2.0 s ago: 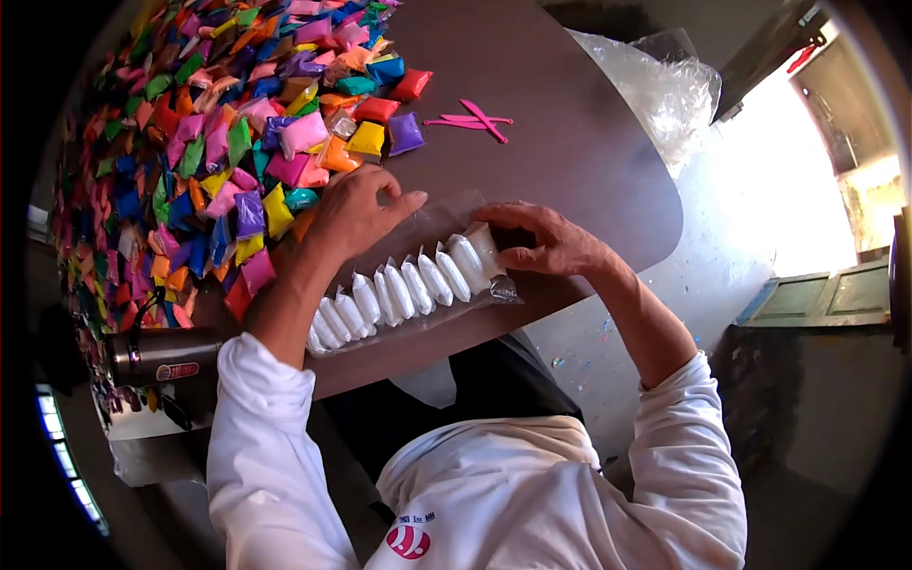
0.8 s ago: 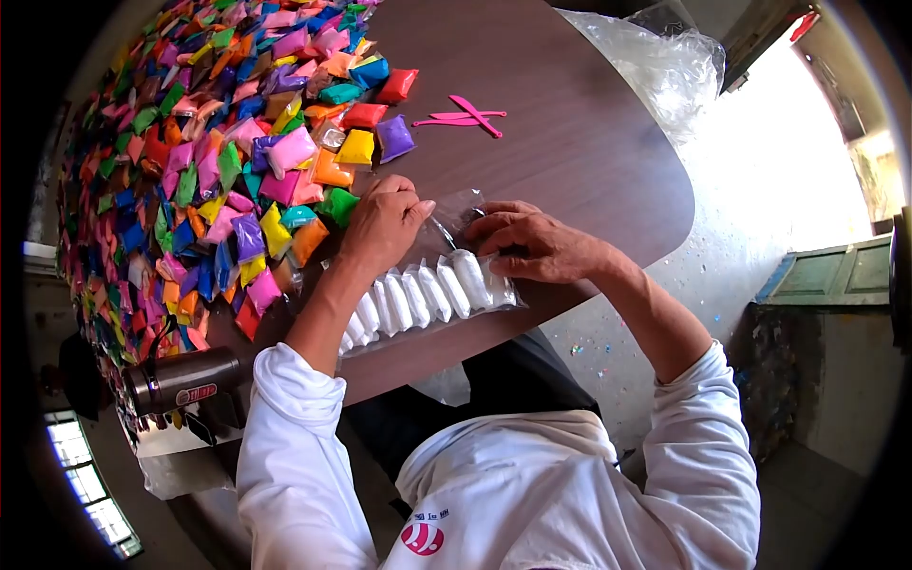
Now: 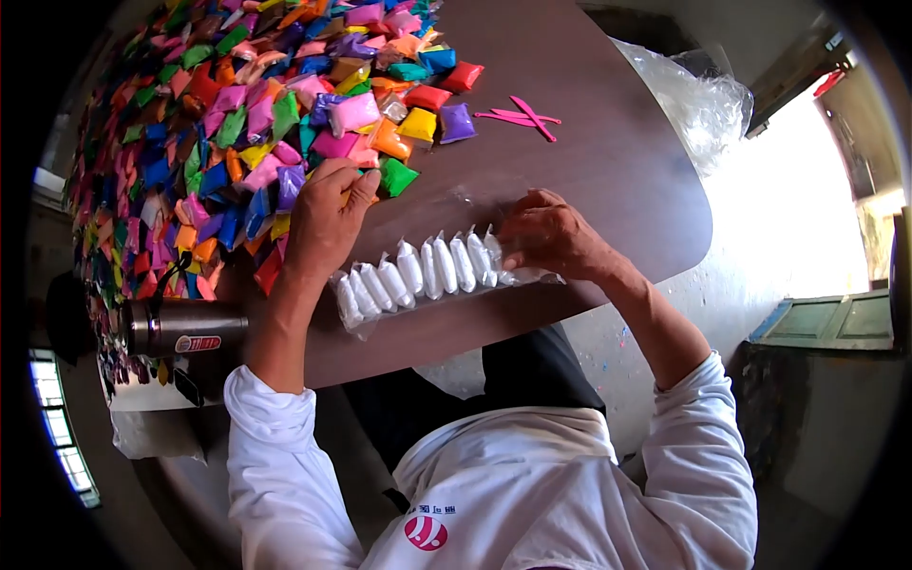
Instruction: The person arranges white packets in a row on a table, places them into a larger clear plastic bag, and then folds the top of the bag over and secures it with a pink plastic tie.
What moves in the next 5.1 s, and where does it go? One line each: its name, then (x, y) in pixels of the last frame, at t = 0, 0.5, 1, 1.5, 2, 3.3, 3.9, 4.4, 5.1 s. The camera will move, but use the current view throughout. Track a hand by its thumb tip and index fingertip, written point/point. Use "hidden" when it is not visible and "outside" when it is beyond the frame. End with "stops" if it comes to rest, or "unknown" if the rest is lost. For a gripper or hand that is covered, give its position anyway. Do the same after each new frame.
clear plastic bag of white packets: (442, 264) (431, 264) (433, 270) (434, 275) (439, 276) (441, 282) (442, 277) (445, 280) (440, 285)
left hand: (376, 175)/(359, 184) (375, 227)/(355, 227) (371, 224)/(356, 232) (377, 236)/(363, 240) (368, 226)/(355, 236) (381, 298)/(371, 294) (393, 274)/(385, 270) (400, 279)/(392, 284) (394, 299)/(386, 300)
right hand: (505, 271)/(499, 237) (448, 272)/(450, 207) (428, 278)/(425, 232) (401, 289)/(385, 256) (406, 293)/(401, 274) (425, 277)/(444, 262) (410, 288)/(421, 278) (413, 282)/(417, 274) (486, 259)/(488, 233)

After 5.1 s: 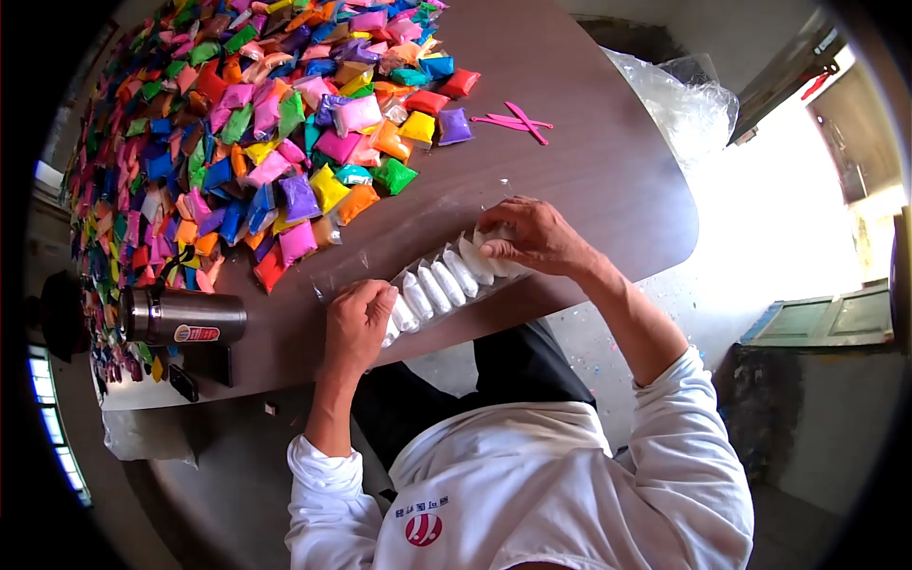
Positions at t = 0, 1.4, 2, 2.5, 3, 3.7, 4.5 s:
left hand: (394, 290)/(386, 292) (395, 292)/(390, 290) (396, 291)/(388, 290) (395, 291)/(388, 292) (394, 293)/(387, 292) (393, 292)/(388, 292) (284, 285)/(309, 288)
right hand: (483, 251)/(484, 228) (412, 289)/(412, 274) (438, 269)/(435, 250) (529, 228)/(518, 221) (523, 221)/(513, 218) (465, 250)/(464, 241) (386, 306)/(379, 277)

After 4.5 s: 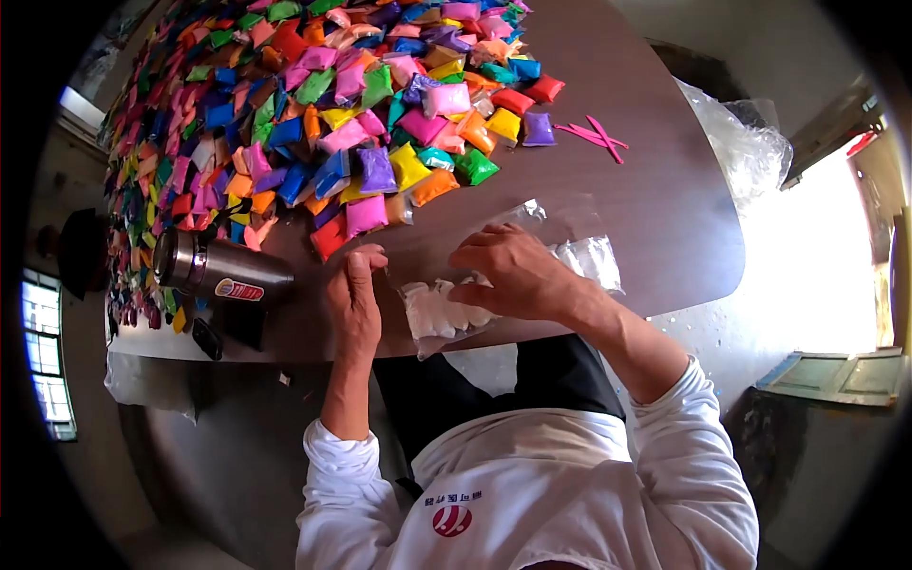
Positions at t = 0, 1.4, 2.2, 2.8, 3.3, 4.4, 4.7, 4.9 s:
clear plastic bag of white packets: (507, 282) (509, 285) (507, 284) (521, 278) (507, 274) (499, 273) (500, 272) (487, 270)
left hand: (358, 254)/(379, 262) (383, 250)/(379, 264) (336, 256)/(349, 263) (481, 271)/(468, 269) (496, 272)/(474, 285) (490, 268)/(481, 272) (483, 259)/(474, 264) (475, 249)/(466, 255)
right hand: (460, 293)/(457, 263) (418, 320)/(420, 301) (692, 202)/(671, 199) (540, 215)/(542, 175) (512, 194)/(520, 191) (502, 270)/(506, 242) (498, 266)/(504, 263) (496, 263)/(505, 266)

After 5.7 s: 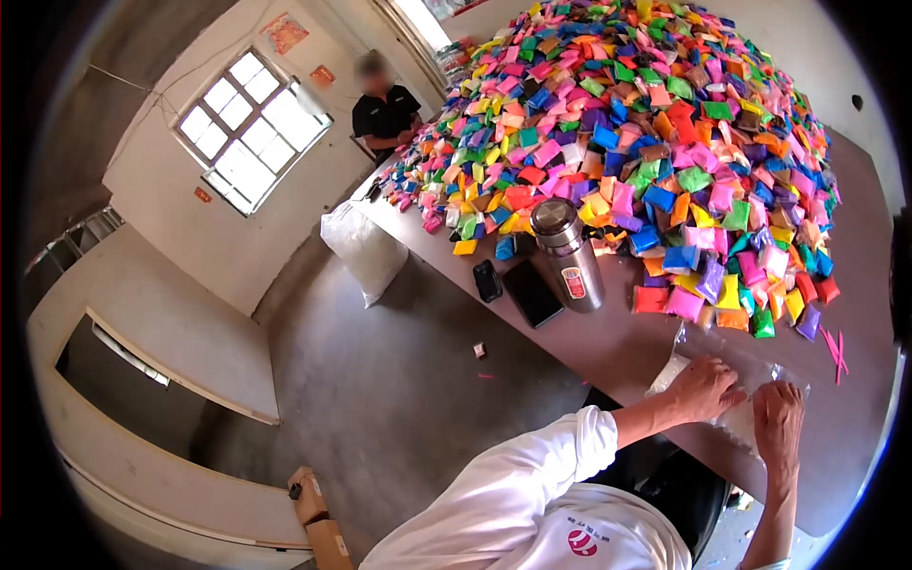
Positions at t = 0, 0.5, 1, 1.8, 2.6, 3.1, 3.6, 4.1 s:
left hand: (738, 393)/(721, 389) (734, 392)/(724, 388) (725, 388)/(711, 386) (723, 384)/(710, 389) (714, 387)/(708, 384) stops
right hand: (759, 398)/(762, 392) (748, 397)/(746, 391) (741, 401)/(740, 390) (761, 405)/(772, 395) (729, 400)/(729, 393) (738, 388)/(743, 388) (738, 361)/(741, 359) (734, 371)/(734, 373)

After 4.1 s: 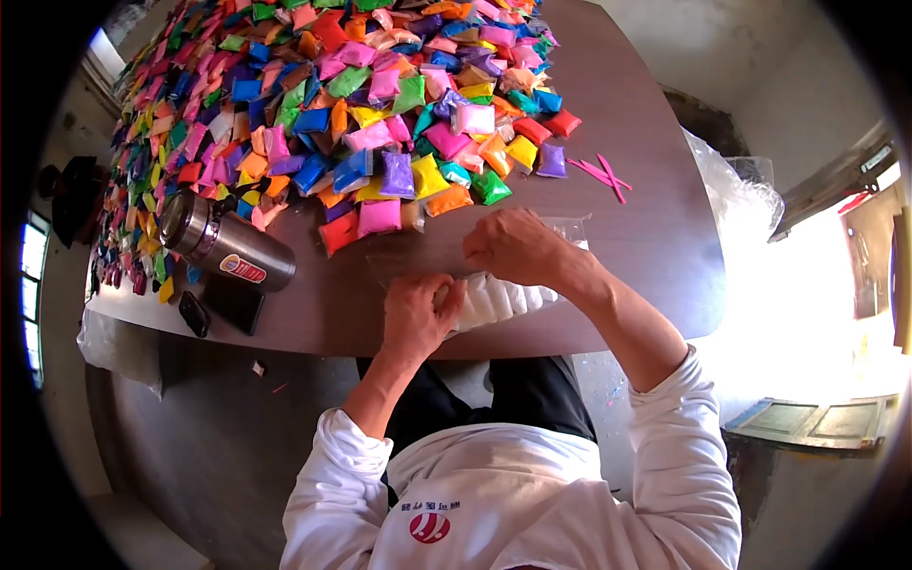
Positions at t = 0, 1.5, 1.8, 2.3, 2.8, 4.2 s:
left hand: (463, 286)/(449, 286) (389, 257)/(394, 288) (392, 276)/(385, 305) (395, 291)/(393, 301) (387, 269)/(395, 291) (389, 280)/(391, 292)
right hand: (475, 255)/(479, 257) (486, 291)/(465, 283) (487, 290)/(466, 279) (485, 289)/(475, 276) (486, 292)/(478, 279) (623, 228)/(600, 270)

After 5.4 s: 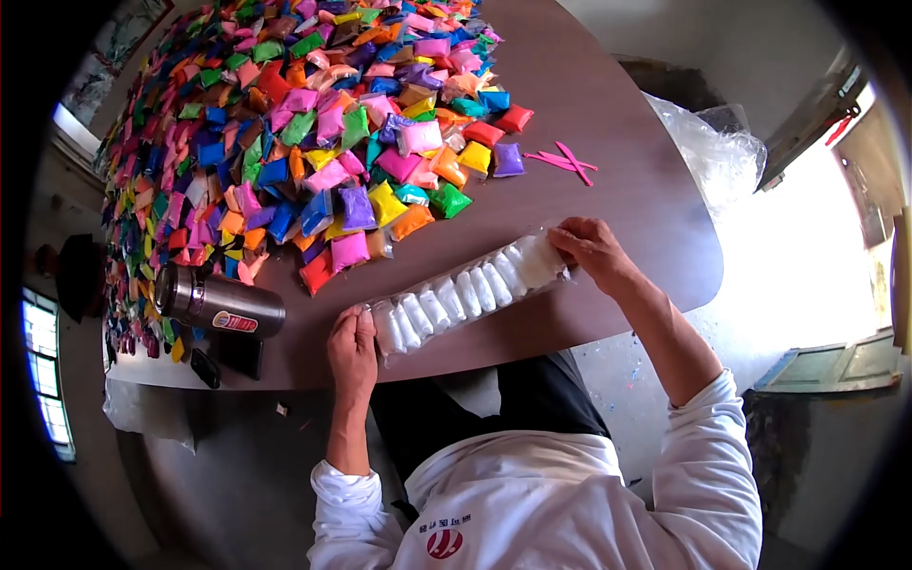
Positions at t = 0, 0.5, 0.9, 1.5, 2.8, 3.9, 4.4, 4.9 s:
left hand: (364, 312)/(363, 309) (368, 312)/(365, 307) (375, 312)/(371, 310) (376, 313)/(373, 316) (383, 313)/(378, 315) (387, 314)/(383, 317) (386, 315)/(383, 318) (387, 322)/(384, 321)
right hand: (550, 228)/(546, 237) (551, 240)/(552, 238) (554, 240)/(556, 231) (522, 262)/(506, 226) (494, 312)/(470, 285) (534, 290)/(529, 248) (556, 285)/(534, 252) (558, 283)/(545, 242)

